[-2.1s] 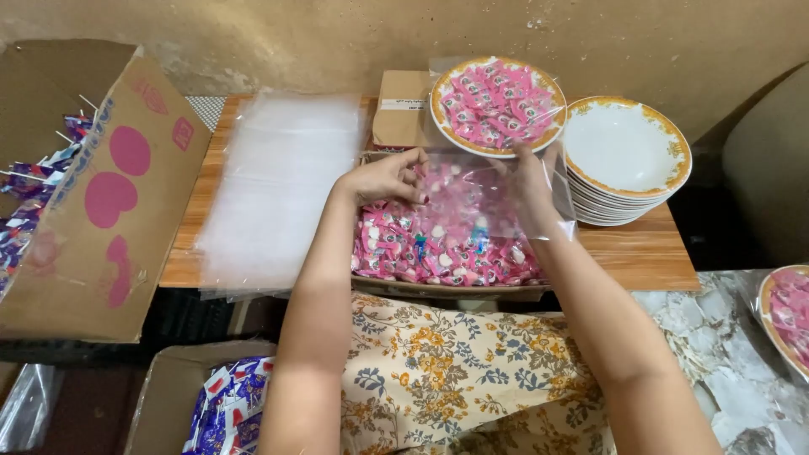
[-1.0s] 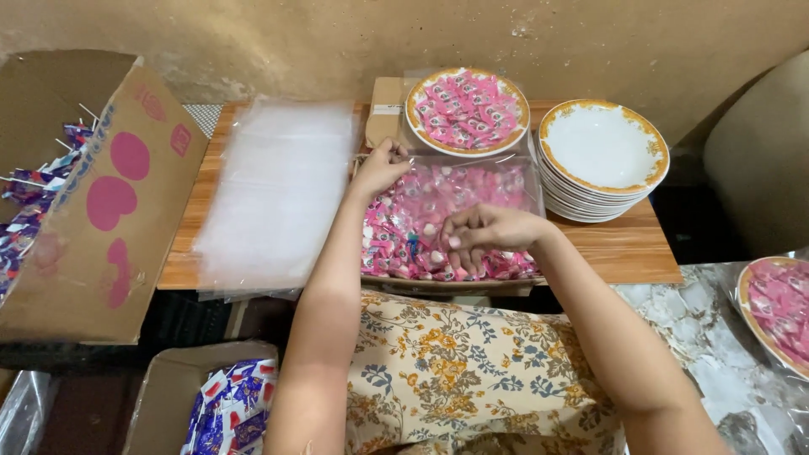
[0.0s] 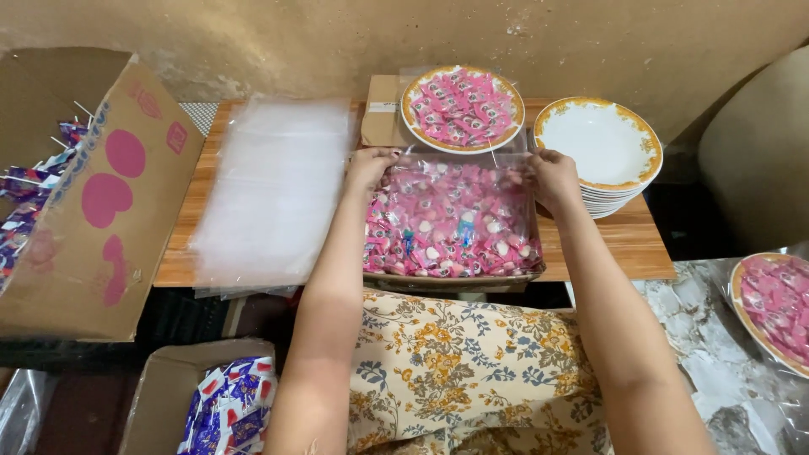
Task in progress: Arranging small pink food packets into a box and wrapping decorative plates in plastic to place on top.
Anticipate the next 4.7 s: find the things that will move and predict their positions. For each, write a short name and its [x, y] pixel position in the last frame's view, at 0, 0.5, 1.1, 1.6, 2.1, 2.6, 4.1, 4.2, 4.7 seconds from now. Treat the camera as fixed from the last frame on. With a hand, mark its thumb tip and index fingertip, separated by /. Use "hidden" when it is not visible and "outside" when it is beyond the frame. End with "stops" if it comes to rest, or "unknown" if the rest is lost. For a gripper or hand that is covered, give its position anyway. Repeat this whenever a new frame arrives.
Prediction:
gold-rimmed plate of pink packets: [463, 110] [459, 117] [461, 120] [456, 130] [451, 133] [452, 131] [488, 146] [506, 153] [639, 198]
clear plastic bag: [460, 164] [454, 165] [458, 159] [454, 153] [452, 151] [453, 147] [486, 159] [502, 166] [633, 206]
left hand: [395, 156]/[396, 151] [385, 161]/[387, 156] [389, 153]/[389, 151] [386, 154]/[386, 153] [419, 182]/[418, 200] [420, 161]/[408, 169] [457, 180]/[449, 168] [476, 186]/[468, 171] [580, 225]/[582, 202]
right hand: [526, 155]/[534, 153] [521, 169]/[523, 170] [525, 166]/[524, 170] [521, 173]/[518, 173] [515, 170]/[514, 170] [524, 164]/[518, 166] [573, 163]/[545, 167] [592, 170]/[563, 173] [692, 248]/[711, 235]

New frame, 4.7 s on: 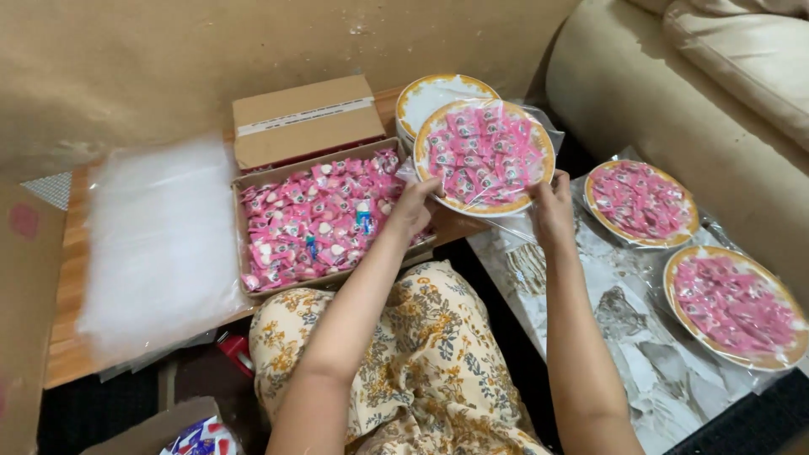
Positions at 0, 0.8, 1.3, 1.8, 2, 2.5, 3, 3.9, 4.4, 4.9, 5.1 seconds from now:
gold-rimmed plate of pink packets: [484, 157] [638, 179] [637, 184] [649, 183] [659, 178] [627, 196] stops
clear plastic bag: [484, 164] [640, 180] [640, 182] [650, 181] [660, 177] [623, 196] stops
white gold-rimmed plate: [440, 99] [440, 99] [440, 99] [440, 99] [440, 99] [456, 109] [457, 111] [360, 119] [342, 122] [335, 126] [335, 126]
left hand: [443, 192]/[440, 172] [585, 128]/[578, 133] [597, 134]/[588, 135] [589, 134]/[584, 140] [574, 138]/[569, 128] [454, 114]/[451, 98] [439, 131]/[428, 114] [325, 134]/[312, 108] [262, 160]/[249, 143] [238, 252]/[219, 229] [229, 247]/[226, 226]
right hand: [530, 186]/[541, 172] [687, 217]/[694, 207] [683, 207]/[697, 199] [696, 204]/[723, 201] [694, 186]/[712, 171] [498, 126]/[509, 125] [491, 124]/[512, 118] [401, 117]/[421, 109] [387, 126]/[399, 101] [318, 159]/[314, 142] [312, 165]/[308, 149]

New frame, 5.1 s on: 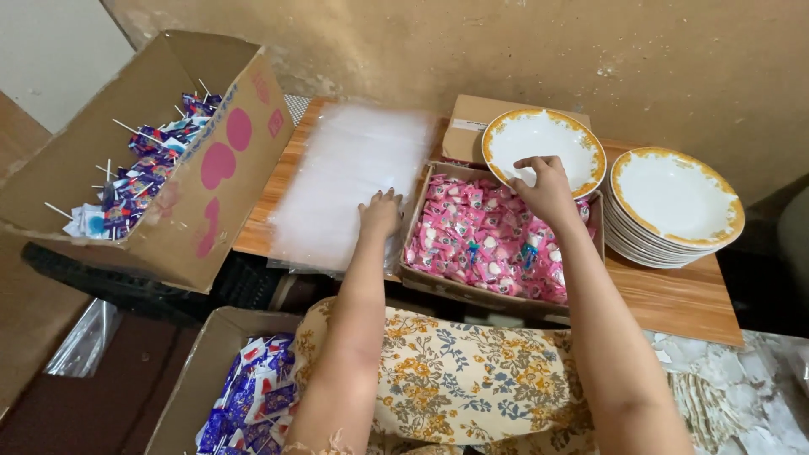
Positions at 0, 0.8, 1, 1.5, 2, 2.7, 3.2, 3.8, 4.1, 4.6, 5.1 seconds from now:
white gold-rimmed plate: [544, 153] [544, 153] [544, 153] [544, 153] [544, 153] [544, 153] [544, 153] [544, 153] [545, 154] [543, 159] [537, 238]
clear plastic bag: [351, 185] [373, 172] [446, 144] [517, 171] [557, 139] [557, 148] [540, 140] [557, 148] [530, 136] [528, 138] [529, 146]
left hand: [396, 216]/[401, 197] [428, 161]/[431, 153] [484, 187]/[489, 179] [491, 232]/[496, 229] [462, 147]/[472, 142] [538, 141]/[523, 120] [515, 144]/[519, 131] [511, 165]/[518, 144] [483, 125]/[481, 113] [496, 128]/[487, 116] [491, 137]/[486, 123]
right hand: [513, 185]/[517, 168] [522, 157]/[523, 138] [500, 153]/[488, 145] [593, 155]/[606, 137] [637, 172]/[685, 142] [609, 170]/[617, 169] [586, 172]/[590, 158] [641, 165]/[657, 161] [591, 187]/[582, 185] [571, 188]/[599, 173] [588, 220]/[576, 197]

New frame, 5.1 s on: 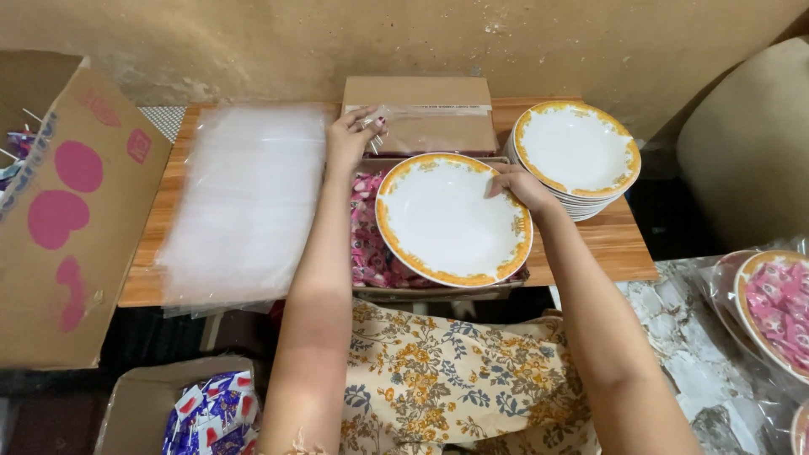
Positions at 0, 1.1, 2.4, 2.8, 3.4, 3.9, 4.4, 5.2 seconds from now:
white gold-rimmed plate: [454, 220] [452, 187] [432, 124] [431, 121] stops
clear plastic bag: [423, 124] [412, 109] hidden hidden hidden hidden hidden hidden
small pink packet: hidden hidden hidden hidden hidden [384, 177] [403, 144] [412, 136]
small pink packet: hidden hidden hidden hidden hidden [472, 179] [463, 138] [431, 144]
left hand: [380, 123]/[371, 107] [394, 163]/[392, 137] [370, 117]/[358, 104] [374, 127]/[358, 107] [349, 236]/[370, 211] [385, 197]/[392, 172] [403, 146]/[406, 144] [402, 141]/[407, 144]
right hand: [497, 193]/[482, 169] [490, 172]/[493, 132] [478, 142]/[509, 122] [471, 130]/[497, 115] [487, 207]/[474, 186] [464, 202]/[477, 173] [441, 144]/[459, 129] [448, 144]/[437, 139]

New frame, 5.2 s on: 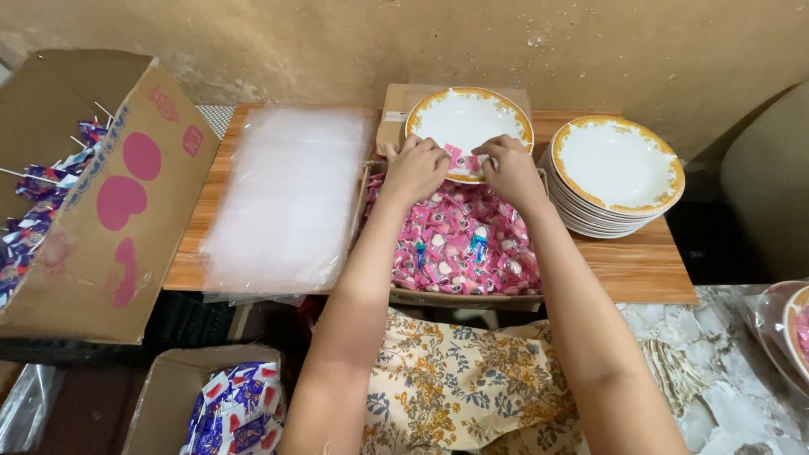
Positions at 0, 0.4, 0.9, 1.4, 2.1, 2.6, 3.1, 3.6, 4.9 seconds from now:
small pink packet: [453, 154] [452, 152] [449, 133] [460, 130] [456, 118] stops
small pink packet: [471, 163] [463, 160] [471, 140] [473, 121] [470, 118] [476, 123] stops
small pink packet: hidden hidden hidden hidden hidden hidden hidden [423, 210] [443, 150]
small pink packet: hidden hidden hidden hidden hidden hidden hidden [501, 220] [477, 171]
left hand: [444, 159]/[447, 162] [447, 158]/[452, 158] [452, 143]/[450, 133] [448, 137]/[450, 119] [454, 140]/[454, 124] [433, 135]/[436, 126] [397, 220]/[405, 205] [417, 228]/[419, 219] [437, 162]/[440, 167]
right hand: [489, 164]/[477, 158] [471, 165]/[463, 162] [478, 148]/[477, 140] [475, 137]/[475, 126] [475, 142]/[470, 121] [497, 134]/[490, 129] [519, 229]/[519, 221] [504, 239]/[497, 221] [480, 179]/[479, 168]

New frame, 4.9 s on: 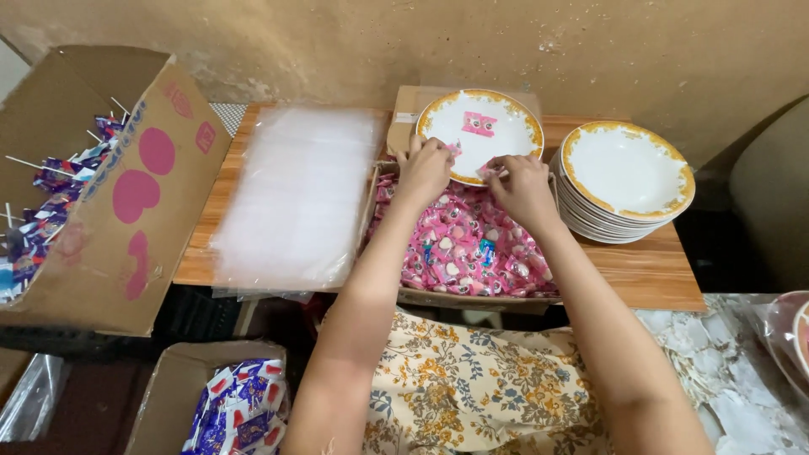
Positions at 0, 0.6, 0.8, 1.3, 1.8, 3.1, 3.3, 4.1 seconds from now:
small pink packet: [454, 149] [473, 152] [470, 144] [463, 124] [458, 108] [453, 120] stops
small pink packet: [488, 171] [489, 163] [493, 161] [505, 136] [500, 118] [499, 125] stops
left hand: [448, 162]/[450, 166] [474, 160]/[477, 138] [471, 154]/[470, 146] [459, 134]/[461, 137] [448, 120]/[455, 120] [431, 131]/[434, 133] [435, 160]/[439, 167] [434, 262]/[438, 241]
right hand: [490, 178]/[490, 168] [493, 168]/[494, 160] [496, 159]/[501, 161] [507, 145]/[512, 144] [506, 127]/[503, 100] [524, 127]/[523, 128] [521, 153]/[520, 158] [505, 268]/[500, 253]

